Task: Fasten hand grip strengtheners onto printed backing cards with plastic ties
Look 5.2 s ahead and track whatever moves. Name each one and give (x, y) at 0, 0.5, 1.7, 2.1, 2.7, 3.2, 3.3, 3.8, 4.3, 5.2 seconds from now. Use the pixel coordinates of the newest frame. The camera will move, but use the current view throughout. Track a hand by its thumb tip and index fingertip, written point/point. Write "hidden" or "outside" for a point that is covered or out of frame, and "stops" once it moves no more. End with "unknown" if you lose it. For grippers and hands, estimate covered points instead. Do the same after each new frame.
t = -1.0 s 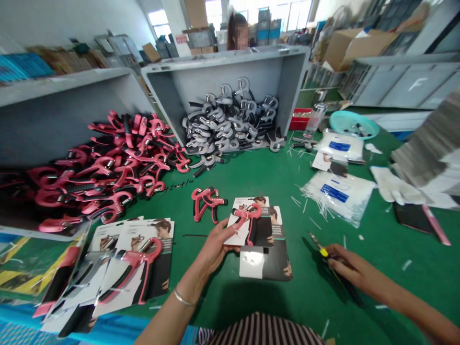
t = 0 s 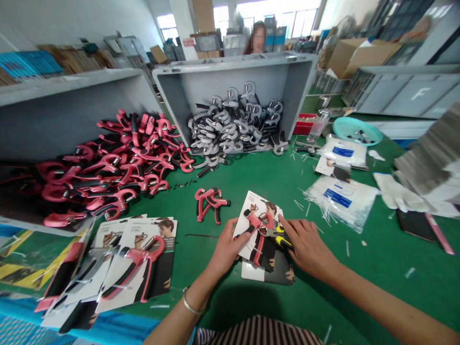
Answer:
yellow-handled cutting pliers: (283, 236) (279, 264) (318, 264) (336, 273) stops
pink and black hand gripper: (257, 230) (252, 223) hidden (173, 248) (163, 258) stops
printed backing card: (257, 231) (251, 226) hidden (162, 251) (163, 258) stops
printed backing card: (272, 268) (272, 268) (272, 268) (272, 268) (272, 268) (272, 268) (272, 268) (272, 268) (272, 268) (270, 247)
white plastic zip tie: hidden hidden hidden hidden hidden (307, 219) (311, 222) (298, 265) (291, 282) (285, 238)
left hand: (250, 232)/(245, 221) (245, 222)/(245, 228) unknown
right hand: (288, 241)/(279, 218) (284, 264)/(273, 254) (312, 273)/(309, 262) (319, 219)/(312, 207) (324, 210)/(332, 212) (316, 226)/(316, 231) (321, 225)/(320, 231) (316, 280)/(299, 285) (302, 295)/(293, 281) (279, 239)/(274, 242)

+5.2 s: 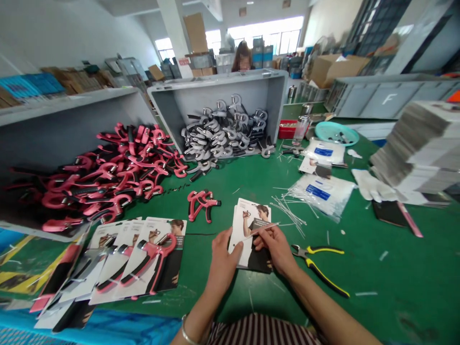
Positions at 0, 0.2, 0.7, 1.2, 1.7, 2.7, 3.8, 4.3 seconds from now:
printed backing card: (252, 236) (252, 233) (244, 230) (236, 218) (235, 224) (239, 225) (234, 220) (232, 225)
white plastic zip tie: (266, 227) (267, 223) (262, 211) (253, 213) (249, 216) (247, 214) (239, 218) hidden
left hand: (240, 242)/(236, 229) (248, 237)/(246, 226) (237, 230)/(238, 223) (229, 213)/(234, 213) (228, 225)/(228, 218) (227, 236)/(237, 234) (223, 214)/(226, 213) (225, 218)/(225, 213)
right hand: (259, 228)/(257, 232) (265, 221)/(264, 226) (257, 212)/(255, 211) (247, 213)/(247, 215) (244, 216)/(242, 219) (247, 213)/(246, 216) (238, 221)/(235, 221) (271, 209)/(270, 210)

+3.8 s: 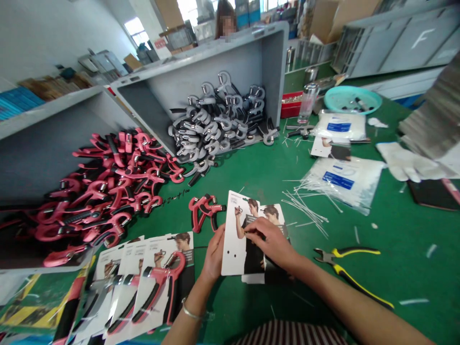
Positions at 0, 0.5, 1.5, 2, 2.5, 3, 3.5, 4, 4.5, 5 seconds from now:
printed backing card: (243, 235) (241, 239) (259, 248) (261, 247) (270, 248) (273, 260) (272, 259) (269, 263) (265, 275) (261, 256)
white plastic zip tie: hidden (287, 208) (271, 219) (249, 224) (259, 208) (255, 221) (255, 223) (250, 231) (245, 247) (252, 242)
left hand: (228, 231)/(232, 226) (232, 234)/(231, 224) (239, 229)/(242, 231) (238, 219)/(246, 221) (245, 228)/(244, 224) (238, 254)/(241, 256) (240, 243)/(247, 243) (241, 247)/(247, 248) (227, 245)/(233, 236) (226, 241)/(227, 241)
right hand: (247, 235)/(244, 235) (286, 215)/(284, 216) (276, 216)/(276, 215) (252, 228)/(246, 226) (254, 216)/(255, 217) (249, 227)/(252, 229) (248, 228)/(250, 229) (250, 232)/(249, 231) (249, 258)/(247, 241) (250, 237)/(249, 240)

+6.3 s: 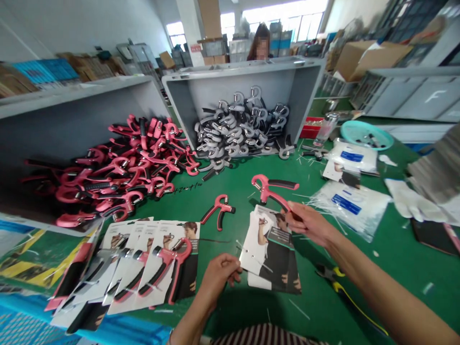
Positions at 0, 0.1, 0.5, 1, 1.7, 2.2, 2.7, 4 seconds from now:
pink and black hand gripper: (270, 192) (275, 199) (269, 244) (272, 249) (273, 247) (273, 247) (271, 248) (261, 237)
left hand: (244, 260)/(241, 265) (243, 272)/(241, 280) (252, 236)/(255, 230) (262, 240)/(259, 240) (270, 237)/(273, 239) (270, 238)/(272, 239) (266, 235)/(267, 238) (242, 250)/(247, 249)
right hand: (289, 202)/(284, 216) (296, 217)/(289, 229) (274, 272)/(269, 290) (293, 257)/(290, 256) (274, 239)/(271, 243) (269, 246)/(267, 249) (269, 241)/(268, 245) (261, 254)/(262, 258)

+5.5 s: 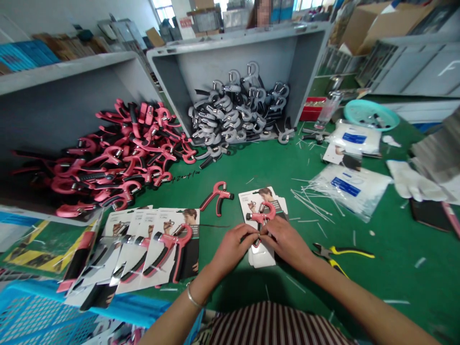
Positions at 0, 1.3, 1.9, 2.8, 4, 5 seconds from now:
yellow-handled cutting pliers: (337, 258) (341, 258) (300, 234) (289, 228) (280, 226) (261, 250)
printed backing card: (263, 222) (264, 224) (257, 215) (257, 219) (236, 193) (238, 201)
pink and black hand gripper: (263, 218) (263, 219) (261, 214) (259, 216) (238, 193) (240, 201)
left hand: (258, 236)/(260, 239) (249, 219)/(253, 225) (252, 220)/(251, 219) (253, 224)/(252, 218) (238, 208)/(234, 201) (237, 213)/(235, 207)
right hand: (260, 236)/(262, 238) (340, 268)/(339, 252) (302, 238)/(288, 214) (293, 229)/(281, 205) (278, 234)/(275, 220) (256, 252)/(254, 252)

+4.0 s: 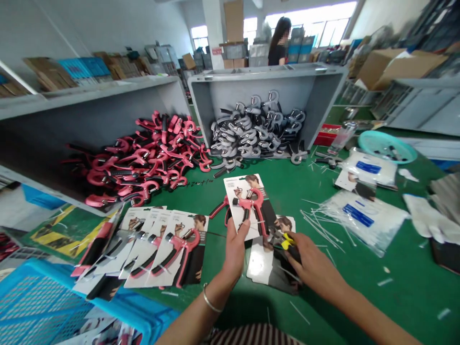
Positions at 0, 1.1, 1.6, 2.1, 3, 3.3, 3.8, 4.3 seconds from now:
yellow-handled cutting pliers: (289, 244) (270, 266) hidden hidden (322, 265) stops
printed backing card: (249, 207) (252, 214) (182, 252) (161, 245) stops
pink and black hand gripper: (252, 207) (255, 214) (192, 247) (165, 245) stops
printed backing card: (273, 257) (273, 257) (273, 257) (273, 257) (270, 251) (273, 246) (274, 253) (267, 252)
white plastic zip tie: hidden hidden hidden hidden (311, 219) (320, 223) (298, 228) (285, 238)
left hand: (248, 221)/(244, 214) (248, 227)/(245, 220) (188, 260)/(187, 241) (174, 258)/(183, 244) (254, 246)/(249, 237) (255, 238)/(251, 235) (262, 240)/(259, 236) (257, 240)/(254, 237)
right hand: (285, 254)/(282, 239) (262, 268)/(259, 269) unknown

